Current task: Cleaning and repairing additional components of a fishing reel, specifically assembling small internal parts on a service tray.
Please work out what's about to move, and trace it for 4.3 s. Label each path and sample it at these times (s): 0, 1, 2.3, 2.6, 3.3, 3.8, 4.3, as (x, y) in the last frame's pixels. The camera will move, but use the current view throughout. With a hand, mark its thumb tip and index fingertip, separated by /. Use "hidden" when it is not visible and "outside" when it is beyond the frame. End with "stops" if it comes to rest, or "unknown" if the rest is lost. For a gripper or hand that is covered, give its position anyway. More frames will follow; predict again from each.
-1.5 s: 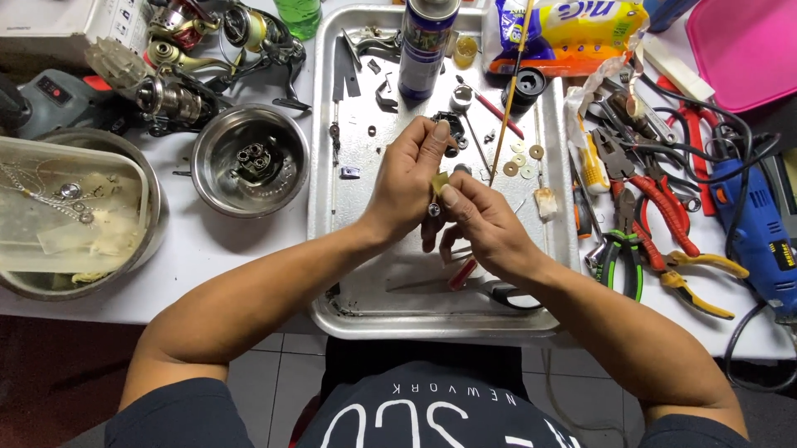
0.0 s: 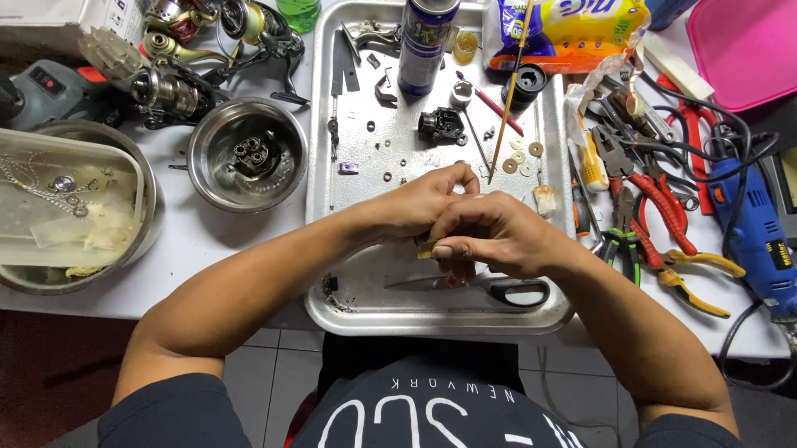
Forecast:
left hand: (483, 203)/(479, 197) (478, 202)/(476, 194) (473, 208)/(470, 192) (475, 204)/(468, 188) (474, 201)/(468, 183) (470, 201)/(464, 182) (481, 187)/(466, 171)
right hand: (436, 253)/(430, 254) (435, 251)/(428, 254) (429, 247)/(423, 251) (425, 248)/(421, 249) (425, 249)/(424, 252) (430, 238)/(424, 244) (425, 245)/(421, 248)

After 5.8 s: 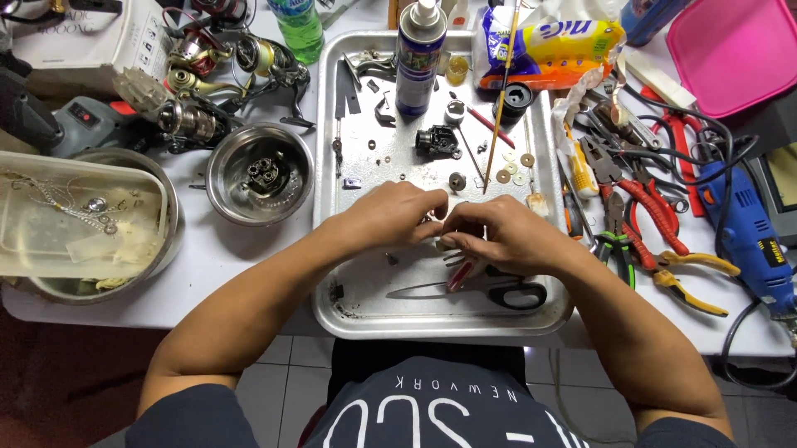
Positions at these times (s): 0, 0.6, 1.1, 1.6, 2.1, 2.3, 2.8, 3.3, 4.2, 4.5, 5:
small yellowish sandpaper piece: (441, 243) (452, 208) (456, 195) (434, 240) (458, 212) (464, 206) (472, 216) (487, 193) (454, 200) (455, 206) (451, 211)
curved reel bail wire: (401, 244) (393, 234) (375, 191) (394, 203) (405, 194) (406, 206) (412, 204) (415, 206) (407, 235) (403, 241) (401, 241)
left hand: (438, 230)/(437, 215) (436, 202)/(437, 204) (396, 129)/(404, 133) (403, 125)/(415, 132) (417, 152)/(423, 136) (430, 172)/(442, 149) (420, 182)/(438, 175) (444, 195)/(448, 201) (442, 186)/(448, 205) (445, 193)/(446, 216) (446, 200)/(445, 220)
right hand: (448, 237)/(448, 238) (460, 202)/(456, 207) (466, 190)/(462, 194) (437, 226)/(431, 236) (463, 199)/(459, 205) (470, 192)/(465, 196) (474, 202)/(469, 212) (494, 181)/(487, 190) (463, 198)/(459, 187) (458, 205)/(453, 195) (455, 213)/(453, 206)

